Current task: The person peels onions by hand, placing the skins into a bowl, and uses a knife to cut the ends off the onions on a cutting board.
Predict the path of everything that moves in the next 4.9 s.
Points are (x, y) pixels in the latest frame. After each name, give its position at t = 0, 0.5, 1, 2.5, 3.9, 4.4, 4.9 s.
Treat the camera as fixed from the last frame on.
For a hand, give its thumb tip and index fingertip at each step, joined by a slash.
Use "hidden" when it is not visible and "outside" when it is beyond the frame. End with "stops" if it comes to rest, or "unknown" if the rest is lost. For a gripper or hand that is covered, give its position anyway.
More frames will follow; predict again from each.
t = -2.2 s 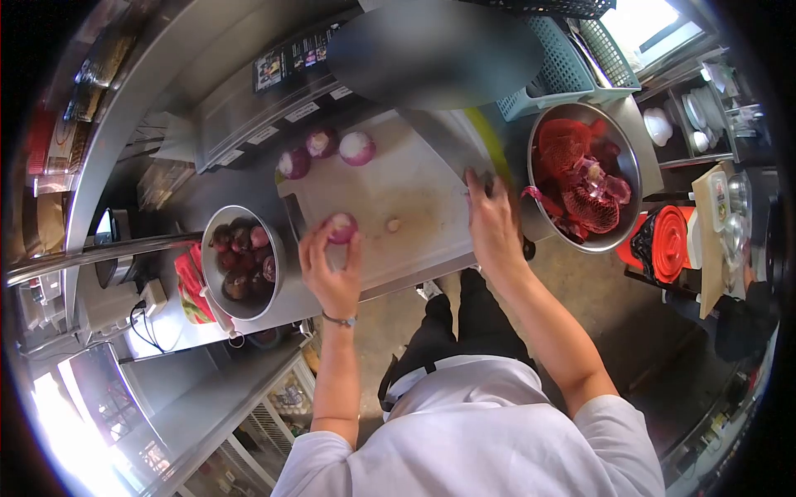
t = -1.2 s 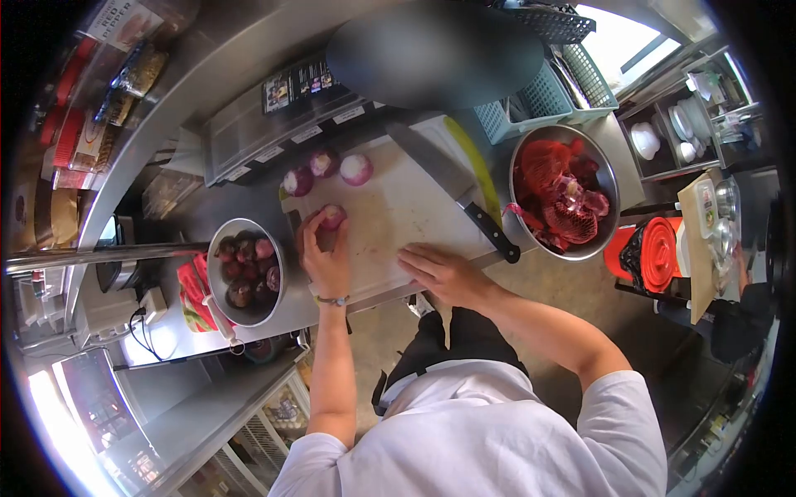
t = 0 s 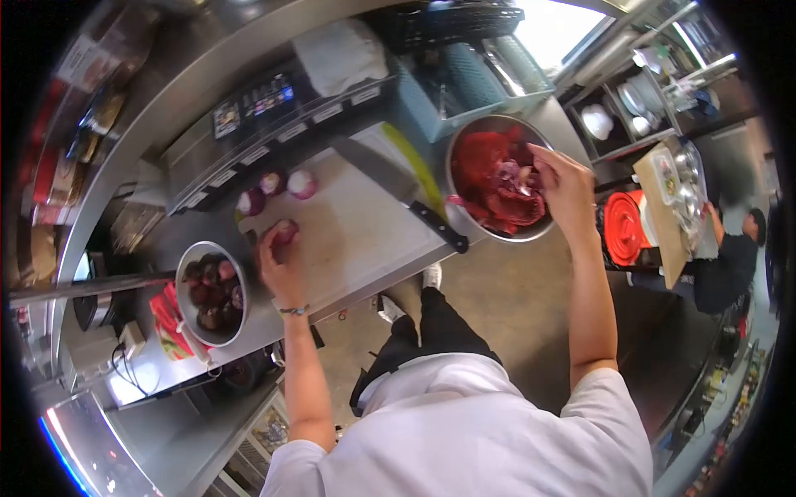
chef's knife with black handle: (403, 194) (403, 194) (403, 194) (403, 194) (403, 194) (387, 188) (413, 233)
peeled red onion: (285, 232) (283, 233) (282, 233) (280, 235) (291, 208) stops
red onion: hidden hidden hidden hidden (199, 306) (299, 274) (367, 231)
left hand: (294, 236)/(276, 228) (295, 237)/(276, 229) (294, 237)/(276, 230) (292, 237)/(272, 231) (217, 311)/(203, 306) (325, 275)/(300, 254) (380, 236)/(363, 220)
right hand: (532, 160)/(529, 149) (354, 274)/(372, 228) (368, 297)/(354, 270) (375, 296)/(359, 279) (414, 240)/(405, 216) (422, 227)/(410, 193) (436, 261)/(444, 258)

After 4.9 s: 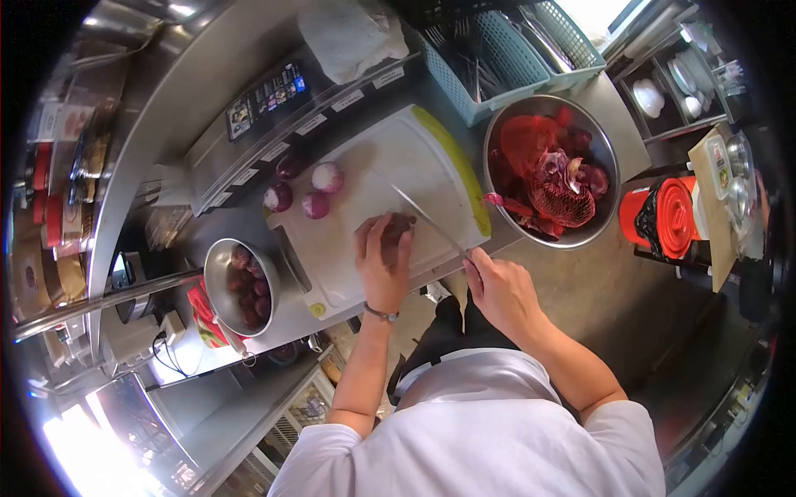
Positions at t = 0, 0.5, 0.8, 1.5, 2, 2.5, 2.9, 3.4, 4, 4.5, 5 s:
chef's knife with black handle: (445, 236) (440, 241) (427, 232) (422, 224) (428, 225) (442, 215) (455, 205) (442, 219) (437, 212) (433, 210) (422, 195)
left hand: (411, 235)/(391, 219) (420, 241)/(397, 226) (418, 237)/(399, 223) (418, 240)/(395, 226) (405, 253)/(387, 227) (408, 253)/(386, 221) (410, 249)/(395, 224) (415, 247)/(396, 226) (416, 247)/(400, 228) (418, 241)/(401, 218) (419, 241)/(405, 220)
right hand: (470, 266)/(479, 264) (483, 292)/(488, 285) (474, 282)/(473, 269) (455, 264)/(452, 249) (459, 265)/(454, 248) (462, 259)/(459, 244) (469, 259)/(477, 257) (468, 283)/(468, 270) (462, 280)/(459, 264) (471, 280)/(468, 264) (454, 261)/(451, 246)

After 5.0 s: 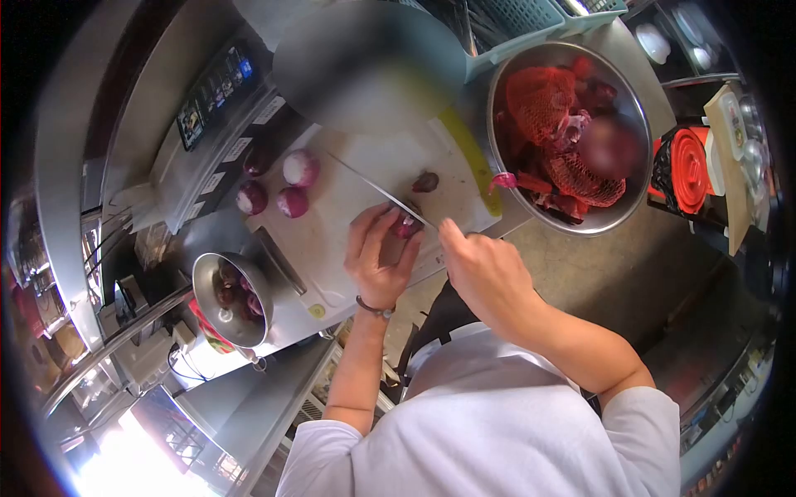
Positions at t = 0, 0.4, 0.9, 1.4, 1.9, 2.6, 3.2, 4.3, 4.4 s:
chef's knife with black handle: (405, 209) (406, 204) (460, 236) (378, 237) (356, 227) stops
red onion: (403, 221) (404, 220) (370, 237) (315, 294) (406, 255) (400, 248) (406, 226) (426, 243) (428, 244)
dark onion end piece: (425, 183) (425, 183) (425, 183) (425, 183) hidden hidden hidden (474, 139) hidden
left hand: (416, 232)/(396, 211) (416, 232)/(395, 211) (390, 249)/(353, 226) (319, 321)/(278, 276) (379, 305)/(371, 214) (365, 267)/(386, 224) (391, 228)/(393, 204) unknown
right hand: (459, 255)/(455, 237) (454, 247)/(451, 234) (474, 257)/(480, 241) (389, 261)/(367, 240) (428, 175)/(414, 136) (466, 227)/(459, 193) (513, 237)/(500, 210) (461, 172)/(456, 156) (469, 167)/(462, 157)

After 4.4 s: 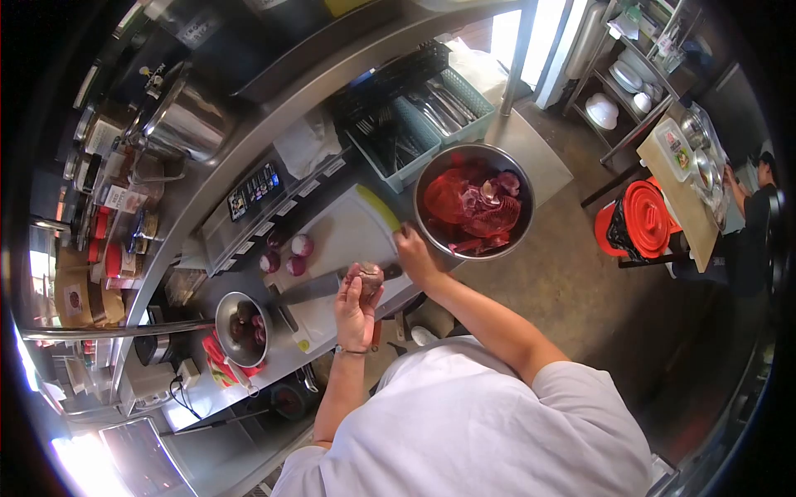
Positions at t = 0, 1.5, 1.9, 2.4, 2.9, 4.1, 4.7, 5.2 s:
red onion: (364, 280) (474, 195) (460, 196) (470, 192) (462, 199) (469, 199) (466, 204) (494, 182)
left hand: (354, 280)/(357, 264) (456, 193)/(460, 175) (434, 188)/(451, 174) (466, 197)/(454, 174) (439, 192)/(453, 181) (486, 214)/(460, 180) (481, 215)/(457, 184) (458, 199)/(453, 190)
right hand: (402, 244)/(397, 239) (499, 191)/(493, 183) (492, 196)/(489, 180) (489, 195)/(486, 179) (493, 199)/(488, 188) (489, 202)/(480, 182) (487, 202)/(481, 184) (498, 189)/(498, 166)

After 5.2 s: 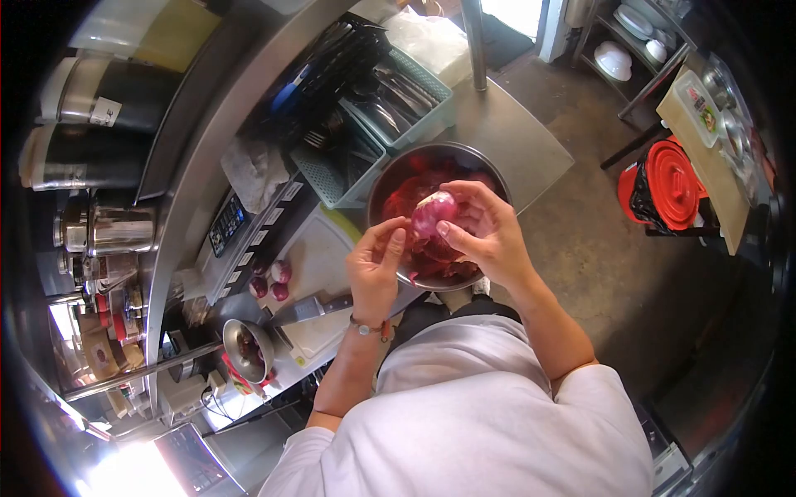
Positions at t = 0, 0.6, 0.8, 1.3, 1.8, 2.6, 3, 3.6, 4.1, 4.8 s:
red onion: (434, 214) (411, 244) (413, 252) (415, 256) (403, 235) (387, 233) (340, 269) (284, 307) (247, 330) (270, 315)
left hand: (399, 233)/(399, 216) (388, 253)/(410, 223) (388, 260)/(407, 225) (390, 255)/(414, 227) (366, 231)/(399, 212) (347, 234)/(393, 218) (305, 277)/(338, 252) (259, 333)/(274, 280) (236, 353)/(240, 307) (254, 334)/(265, 297)
right hand: (438, 226)/(442, 188) (436, 259)/(431, 219) (433, 264)/(425, 228) (439, 258)/(430, 244) (442, 263)/(440, 252) (423, 248)/(419, 226) (420, 246)/(410, 231) (344, 315)/(336, 307) (350, 323)/(330, 298) (360, 327)/(353, 317)

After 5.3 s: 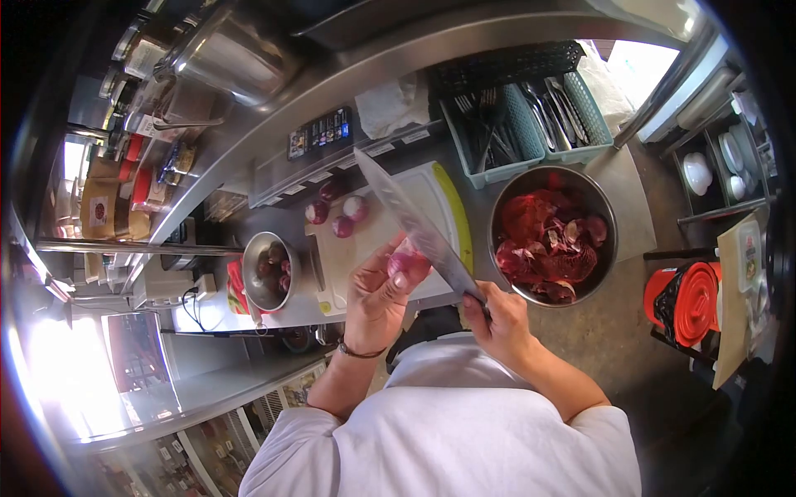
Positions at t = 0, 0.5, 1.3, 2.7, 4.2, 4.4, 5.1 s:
chef's knife with black handle: (427, 239) (398, 241) (422, 243) (489, 234) stops
red onion: (408, 263) (400, 274) (357, 277) (557, 271) (537, 266) (553, 273) (554, 269)
left hand: (398, 277)/(408, 238) (400, 293)/(394, 241) (321, 283)/(358, 253) (556, 272)/(558, 249) (517, 251)/(539, 237) (538, 265)/(547, 239) (546, 270)/(550, 239)
right hand: (463, 302)/(466, 289) (460, 303)/(464, 297) (448, 288)/(441, 260) (569, 292)/(573, 257) (572, 273)/(573, 260) (576, 286)/(580, 262) (572, 284)/(577, 258)

